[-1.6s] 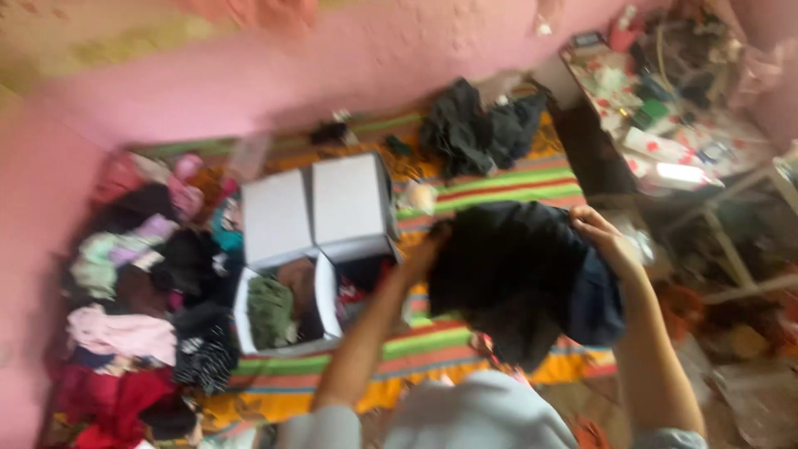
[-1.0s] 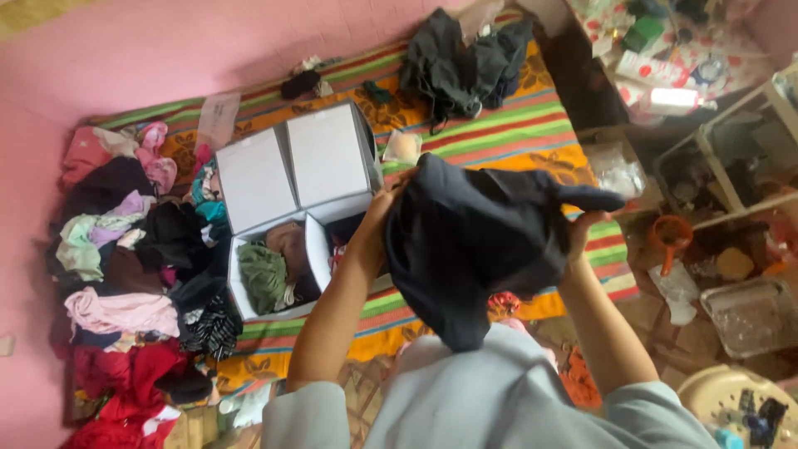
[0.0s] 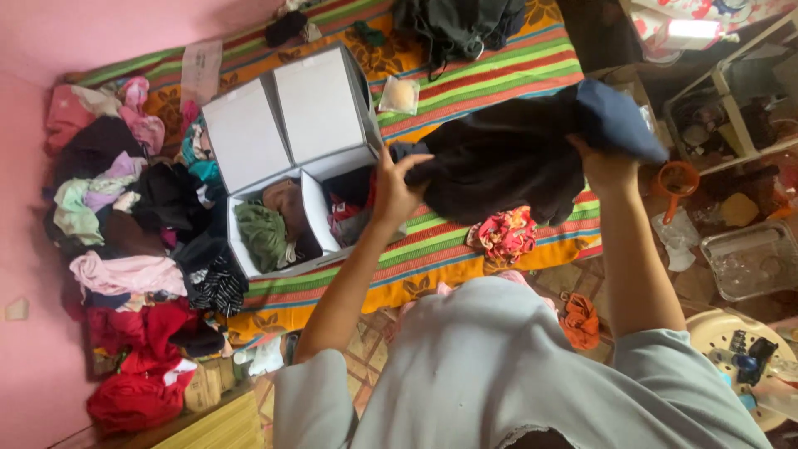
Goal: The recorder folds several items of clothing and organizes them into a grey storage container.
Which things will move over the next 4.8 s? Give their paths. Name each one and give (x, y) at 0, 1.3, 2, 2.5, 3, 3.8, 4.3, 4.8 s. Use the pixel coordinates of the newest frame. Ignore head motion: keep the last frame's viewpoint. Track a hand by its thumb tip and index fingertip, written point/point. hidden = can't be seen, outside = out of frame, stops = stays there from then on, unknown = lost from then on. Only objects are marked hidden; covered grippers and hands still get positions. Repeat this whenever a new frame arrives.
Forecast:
navy blue garment: (517, 152) (491, 201) (495, 208) (486, 215) (520, 211) (462, 185) (404, 193) (360, 172)
left hand: (429, 186)/(427, 155) (476, 184)/(479, 174) (459, 169)/(447, 155) (476, 201)/(464, 182) (463, 185)/(460, 167) (404, 184)/(408, 171) (354, 194)/(363, 188) (334, 182)/(335, 182)
right hand: (560, 143)/(584, 107) (492, 147)/(503, 143) (494, 187)/(492, 155) (487, 216)/(478, 173) (518, 213)/(501, 194) (522, 168)/(508, 163) (462, 167)/(454, 162) (407, 165)/(403, 162)

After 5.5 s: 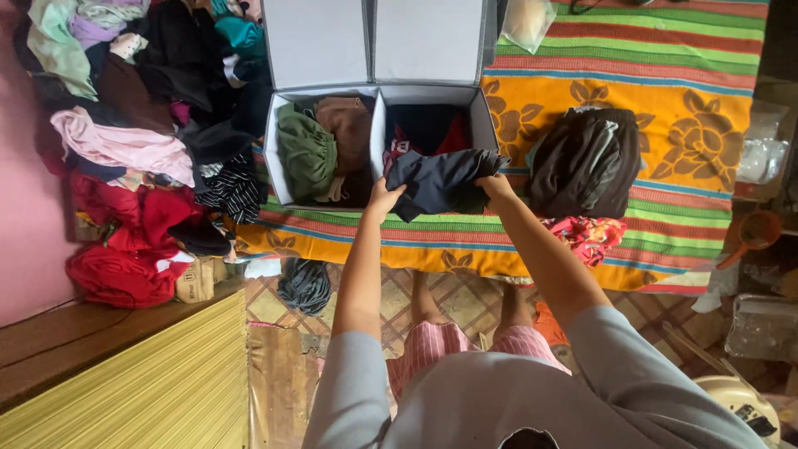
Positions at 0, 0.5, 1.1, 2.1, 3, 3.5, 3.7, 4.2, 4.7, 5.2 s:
navy blue garment: (440, 178) (436, 159) (412, 144) stops
dark brown garment with grey stripe: (586, 162) (586, 162) (586, 162) (586, 162) (572, 168) (566, 172) (579, 166) (596, 197) (634, 207) (602, 249)
left hand: (406, 185)/(396, 178) (405, 161)/(390, 146) (412, 161)/(388, 136) (520, 209)/(522, 205) (559, 213)/(557, 206) (576, 219)/(559, 212) (592, 204)/(585, 202) (669, 193)/(673, 190) outside (645, 403)/(658, 402)
right hand: (473, 178)/(471, 168) (468, 153)/(473, 138) (471, 149)/(489, 135) (579, 231)/(577, 225) (685, 243)/(674, 234) (673, 247)/(662, 238) (662, 248)/(657, 238) (662, 253)/(657, 241) (674, 214)/(687, 190) (667, 201)/(672, 189)

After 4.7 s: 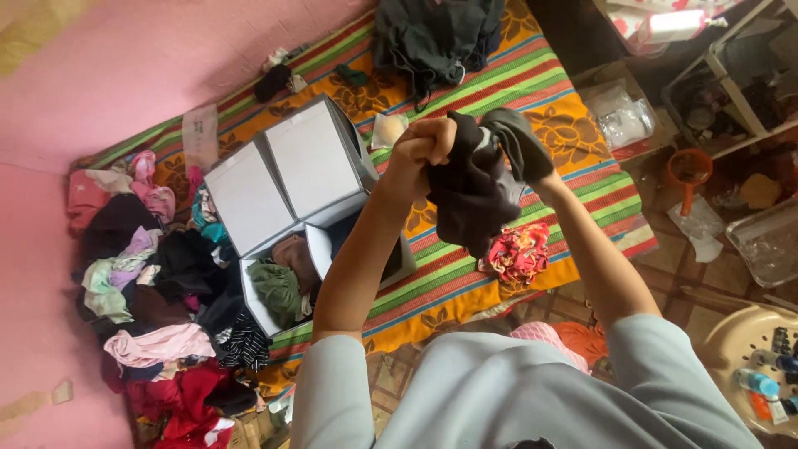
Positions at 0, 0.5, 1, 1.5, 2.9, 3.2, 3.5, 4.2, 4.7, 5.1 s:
dark brown garment with grey stripe: (480, 175) (474, 209) (487, 200) (506, 215) (481, 174) (474, 168) (477, 179) (494, 183) (488, 180) (497, 177)
left hand: (445, 159)/(431, 157) (423, 240)/(432, 237) (458, 214)/(461, 198) (438, 212)/(432, 195) (465, 155)/(451, 183) (471, 150)/(491, 164) (445, 171)/(454, 162) (447, 184)/(441, 186) (451, 182)/(438, 162) (464, 202)/(452, 162)
right hand: (513, 166)/(513, 150) (484, 158)/(482, 151) (501, 188)/(480, 164) (565, 187)/(563, 168) (496, 159)/(506, 155) (477, 196)/(485, 159) (502, 159)/(494, 136) (520, 160)/(504, 134) (524, 148)/(524, 104) (529, 140)/(534, 99)

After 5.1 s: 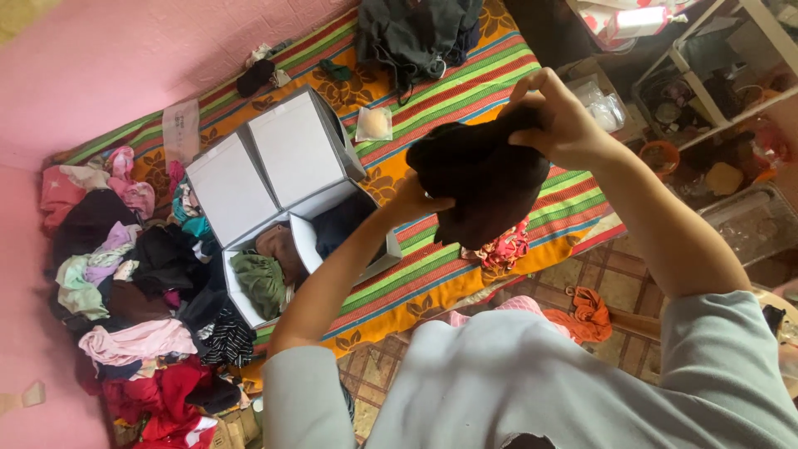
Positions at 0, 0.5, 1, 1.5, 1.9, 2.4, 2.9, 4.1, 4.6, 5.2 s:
dark brown garment with grey stripe: (484, 178) (503, 186) (485, 180) (481, 173) (482, 190) (508, 211) (504, 188) (460, 190) (467, 167) (484, 179)
left hand: (451, 204)/(439, 163) (446, 150)/(466, 153) (402, 137)/(408, 144) (430, 192)/(435, 157) (418, 146)/(432, 152) (493, 203)/(493, 189) (499, 180)/(500, 176) (449, 169)/(450, 167) (428, 172)/(449, 166) (426, 196)/(424, 188)
right hand: (515, 137)/(519, 95) (573, 89)/(534, 97) (567, 109)/(525, 112) (532, 158)/(526, 123) (538, 124)/(526, 115) (506, 153)/(503, 140) (526, 159)/(495, 165) (488, 189)/(484, 162) (507, 216)/(481, 219) (519, 186)/(534, 157)

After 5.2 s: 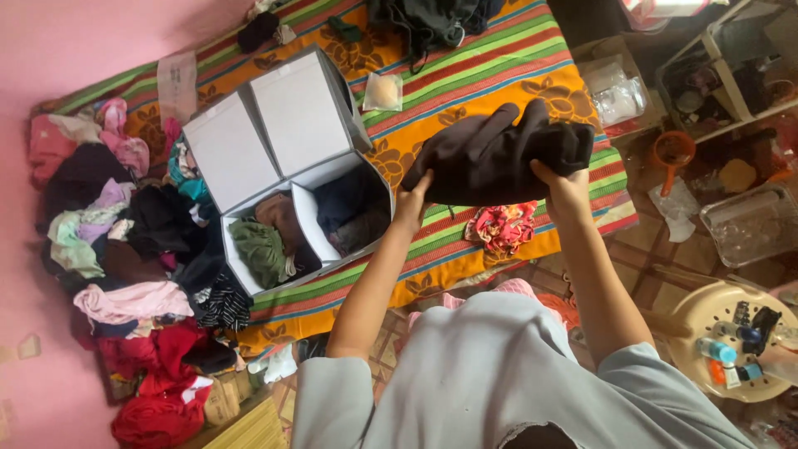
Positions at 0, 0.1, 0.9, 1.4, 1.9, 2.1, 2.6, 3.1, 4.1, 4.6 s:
dark brown garment with grey stripe: (496, 160) (487, 160) (386, 212) (388, 210) (389, 203) (378, 218) stops
red floral garment: (501, 226) (501, 226) (501, 226) (501, 226) (501, 226) (501, 226) (501, 226) (514, 183) (539, 163) (563, 101)
left hand: (430, 172)/(427, 163) (418, 176)/(416, 170) (344, 232)/(341, 236) (350, 220)/(347, 224) (358, 224)/(352, 221) (366, 228)/(362, 220) (425, 195)/(426, 194) (486, 215)/(487, 212) (523, 186)/(522, 175) (551, 163)/(531, 123)
right hand: (531, 166)/(548, 135) (528, 161)/(538, 142) (411, 193)/(413, 187) (407, 183)/(416, 179) (430, 221)/(428, 213) (422, 189)/(422, 192) (450, 203)/(448, 200) (522, 220)/(519, 216) (549, 156)/(542, 153) (586, 115)/(571, 108)

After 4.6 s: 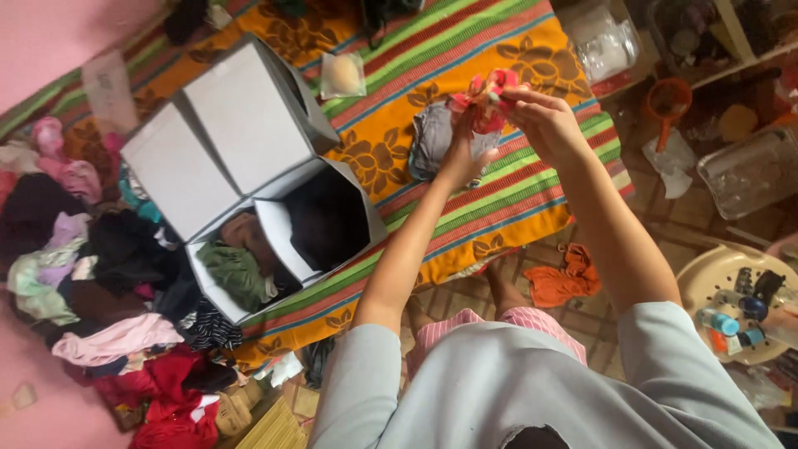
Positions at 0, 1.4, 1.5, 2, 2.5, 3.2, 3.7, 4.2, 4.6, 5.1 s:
red floral garment: (486, 102) (458, 174) (463, 187) (495, 206) (478, 209) (509, 198) (481, 255) (465, 251) (476, 240) (487, 243)
left hand: (494, 149)/(469, 105) (326, 141)/(333, 136) (313, 138)/(318, 130) (426, 168)/(438, 137) (392, 205)/(394, 186) (394, 184)/(394, 198) (490, 213)/(487, 204) (461, 215)/(470, 196) (471, 211)/(476, 174) (387, 188)/(375, 159)
right hand: (521, 103)/(505, 93) (604, 124)/(606, 116) (604, 131)/(604, 119) (584, 135)/(580, 113) (578, 143)/(614, 127) (614, 116)/(621, 114) (470, 205)/(464, 192) (460, 203)/(453, 170) (467, 197)/(464, 188) (518, 177)/(515, 167)

